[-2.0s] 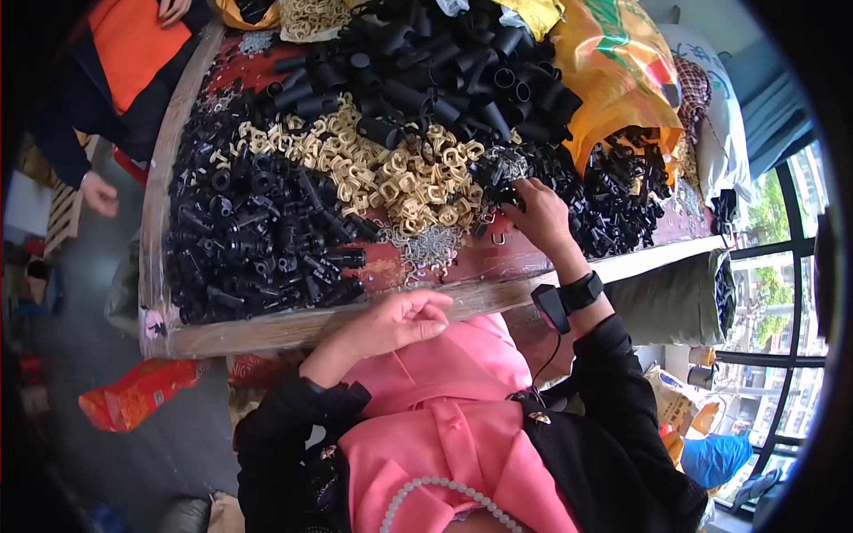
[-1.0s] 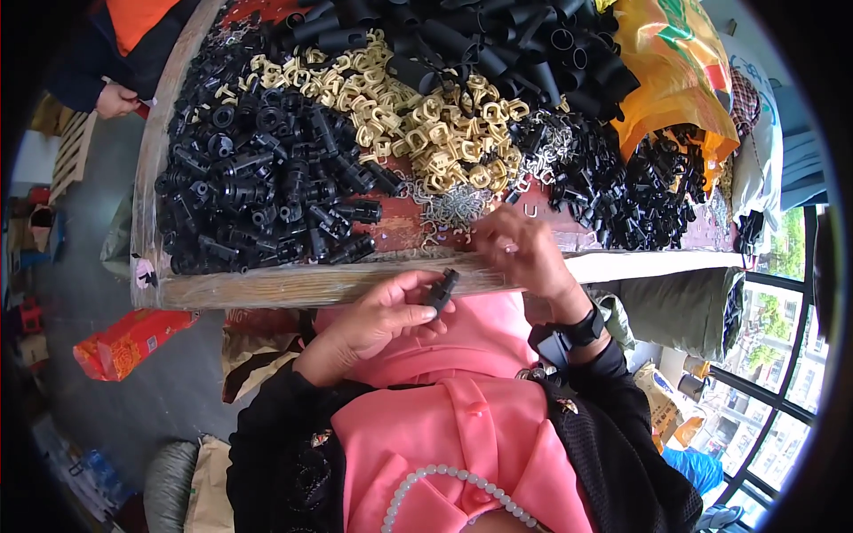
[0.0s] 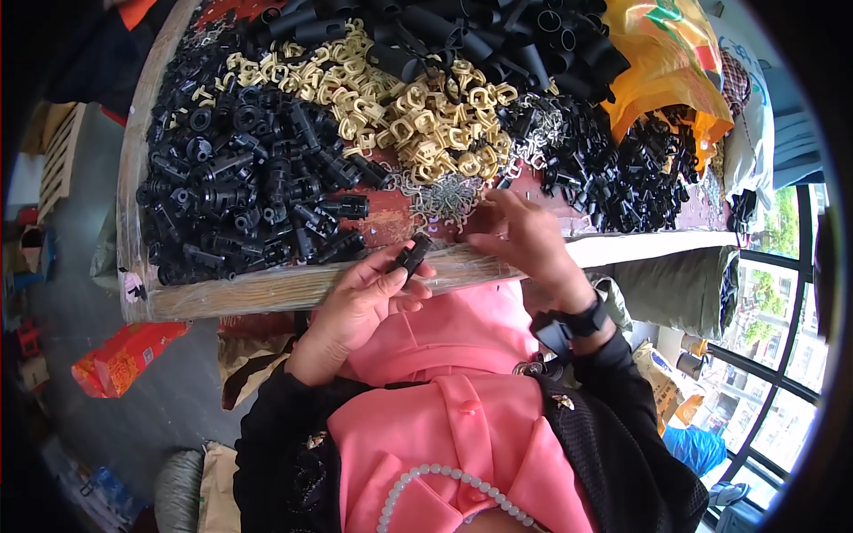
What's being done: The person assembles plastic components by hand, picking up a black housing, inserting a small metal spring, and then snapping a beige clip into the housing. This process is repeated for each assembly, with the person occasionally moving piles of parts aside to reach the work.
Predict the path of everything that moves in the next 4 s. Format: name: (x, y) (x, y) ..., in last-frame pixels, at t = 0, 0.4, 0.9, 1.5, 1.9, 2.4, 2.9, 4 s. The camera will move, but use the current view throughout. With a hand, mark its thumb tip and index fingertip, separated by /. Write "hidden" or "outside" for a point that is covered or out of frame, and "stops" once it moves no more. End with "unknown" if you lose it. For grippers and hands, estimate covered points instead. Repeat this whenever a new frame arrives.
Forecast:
black plastic housing: (413, 256) (410, 258) (407, 256) (416, 155) (418, 172) (429, 166) (467, 73) hidden
left hand: (398, 272)/(414, 243) (395, 275)/(410, 245) (393, 270)/(411, 244) (402, 160)/(418, 158) (402, 171)/(414, 172) (428, 172)/(436, 171) (456, 54)/(469, 65) (541, 161)/(544, 129)
right hand: (488, 237)/(491, 214) (480, 226)/(482, 205) (496, 254)/(490, 238) (480, 208)/(487, 201) (486, 196)/(488, 198) (477, 198)/(474, 191) (400, 359)/(364, 290) (388, 285)/(380, 275)

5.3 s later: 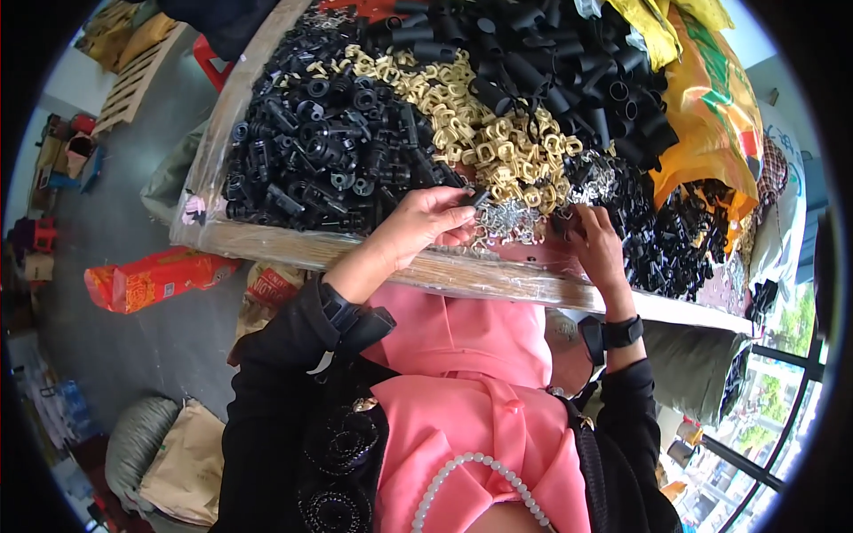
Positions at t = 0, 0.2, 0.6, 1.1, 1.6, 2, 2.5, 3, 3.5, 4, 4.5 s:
black plastic housing: (472, 201) (475, 202) (477, 207) (474, 204) (485, 213) (485, 207) (508, 200) (519, 212) (516, 214) (530, 216) (497, 215)
left hand: (469, 208)/(476, 198) (472, 213)/(477, 202) (470, 211)/(477, 208) (464, 201)/(474, 204) (478, 217)/(484, 211) (481, 213)/(483, 206) (504, 210)/(507, 208) (534, 223)/(534, 214) (530, 222)/(527, 216) (544, 225)/(545, 214) (514, 228)/(512, 223)
right hand: (579, 229)/(583, 207) (579, 232)/(577, 212) (576, 247)/(574, 224) (606, 223)/(595, 216) (575, 228)/(574, 218) (564, 231)/(565, 220) (540, 231)/(539, 219) (548, 215)/(541, 224) (545, 218)/(540, 227) (557, 222)/(551, 226) (552, 233)/(547, 236)

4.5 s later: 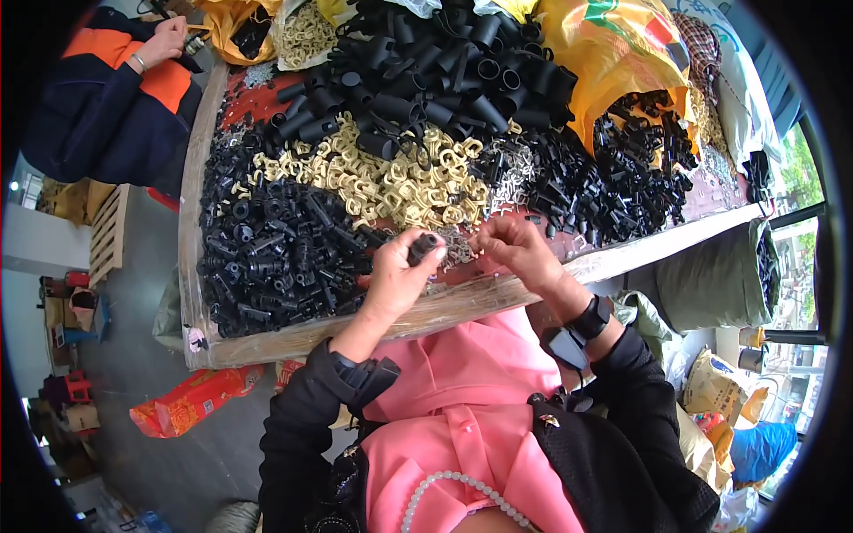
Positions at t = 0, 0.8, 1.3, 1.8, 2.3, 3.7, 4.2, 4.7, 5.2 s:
black plastic housing: (422, 248) (435, 271) (439, 257) (447, 264) (455, 272) (447, 259) (451, 265) (461, 275) (459, 271)
U-shaped metal clip: hidden hidden hidden hidden (472, 256) (448, 262) (452, 265) hidden hidden
left hand: (443, 252)/(440, 249) (453, 277)/(451, 266) (460, 260)/(456, 254) (428, 256)/(442, 246) (437, 269)/(454, 259) (430, 270)/(444, 258) (439, 275)/(454, 251) (447, 285)/(458, 257) (444, 282)/(458, 268)
right hand: (482, 239)/(480, 243) (463, 273)/(467, 277) (471, 253)/(465, 257) (485, 255)/(487, 253) (474, 280)/(470, 267) (472, 282)/(464, 267) (466, 271)/(465, 259) (472, 271)/(472, 260) (468, 294)/(466, 284)

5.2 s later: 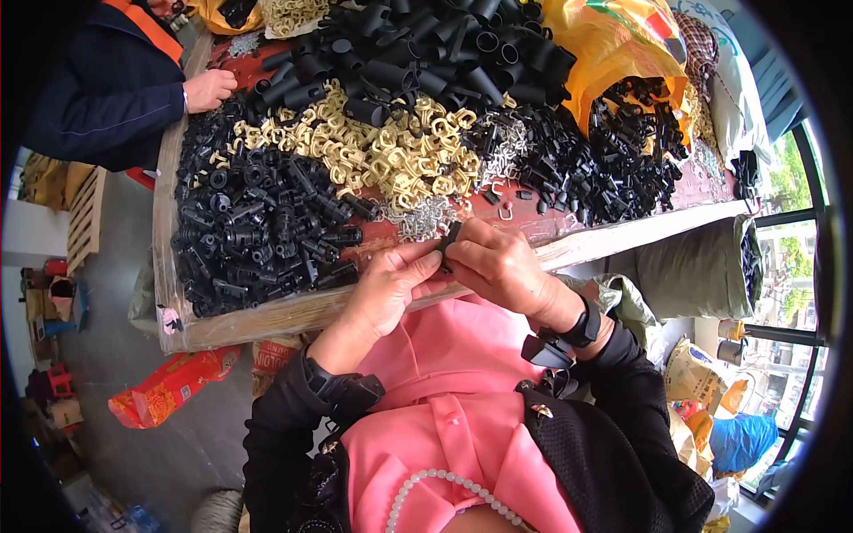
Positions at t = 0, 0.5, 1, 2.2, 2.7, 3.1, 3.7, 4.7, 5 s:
black plastic housing: (450, 244) (445, 247) (444, 240) (445, 239) (441, 237) (432, 234) (448, 248) (450, 259) (450, 246)
right hand: (460, 268)/(459, 258) (453, 260)/(453, 254) (465, 260)/(459, 244) (454, 272)/(445, 245) (454, 274)/(444, 247) (462, 254)/(457, 239) (460, 252)/(459, 239) (458, 280)/(459, 266) (458, 263)/(459, 254)

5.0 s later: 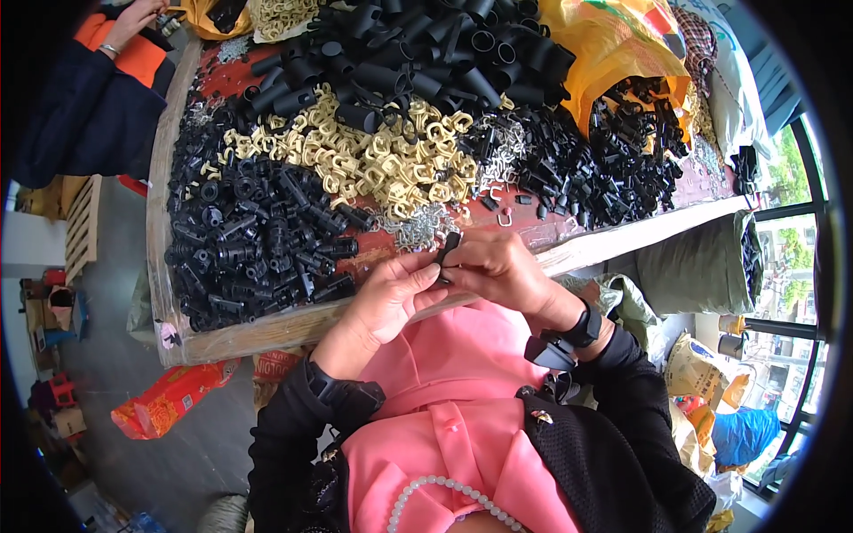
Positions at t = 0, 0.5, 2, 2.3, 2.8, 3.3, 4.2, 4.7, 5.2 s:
black plastic housing: (448, 256) (433, 242) (443, 243) (440, 246) (448, 246) (451, 245) (439, 250) (409, 239) (429, 274)
U-shaped metal clip: hidden hidden hidden hidden (456, 253) (453, 264) (440, 260) (412, 243) hidden
beige plastic clip: hidden hidden hidden hidden hidden hidden hidden (445, 190) (448, 268)
left hand: (430, 268)/(445, 257) (417, 250)/(432, 244) (423, 250)/(445, 241) (420, 251)/(439, 242) (433, 260)/(443, 245) (435, 261)/(448, 248) (424, 267)/(433, 253) (402, 253)/(408, 244) (411, 263)/(430, 261)
right hand: (456, 274)/(457, 264) (496, 163)/(501, 155) (464, 257)/(459, 250) (459, 254)/(462, 247) (474, 251)/(467, 257) (466, 269)/(469, 260) (450, 271)/(454, 253) (445, 203)/(450, 177) (456, 288)/(434, 251)

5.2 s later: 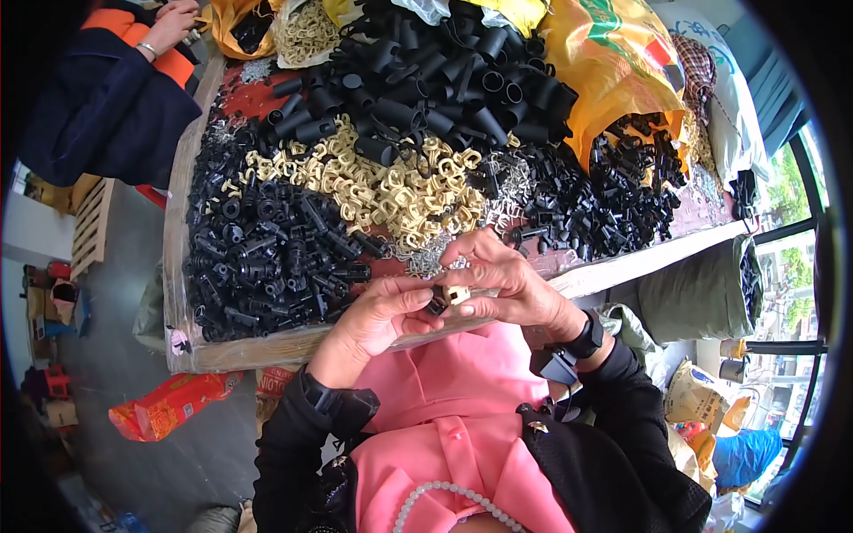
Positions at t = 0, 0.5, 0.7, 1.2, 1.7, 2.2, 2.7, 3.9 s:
black plastic housing: (437, 300) (442, 325) (459, 323) (458, 289) (449, 296) (470, 273) (474, 287) (430, 273)
beige plastic clip: (456, 294) (453, 320) (457, 323) (455, 299) (447, 305) (468, 282) (470, 296) (425, 283)
small black plastic button: hidden hidden hidden hidden hidden (476, 268) (478, 289) (431, 271)
left hand: (421, 289)/(438, 288) (432, 307)/(450, 312) (439, 315)/(454, 315) (444, 297)/(459, 288) (435, 308)/(447, 298) (457, 284)/(465, 271) (463, 295)/(477, 288) (416, 279)/(425, 270)
right hand: (462, 313)/(443, 278) (459, 339)/(435, 312) (474, 334)/(457, 306) (541, 250)/(548, 238) (534, 242)/(540, 231) (487, 277)/(479, 258) (469, 317)/(474, 283) (570, 158)/(568, 140)

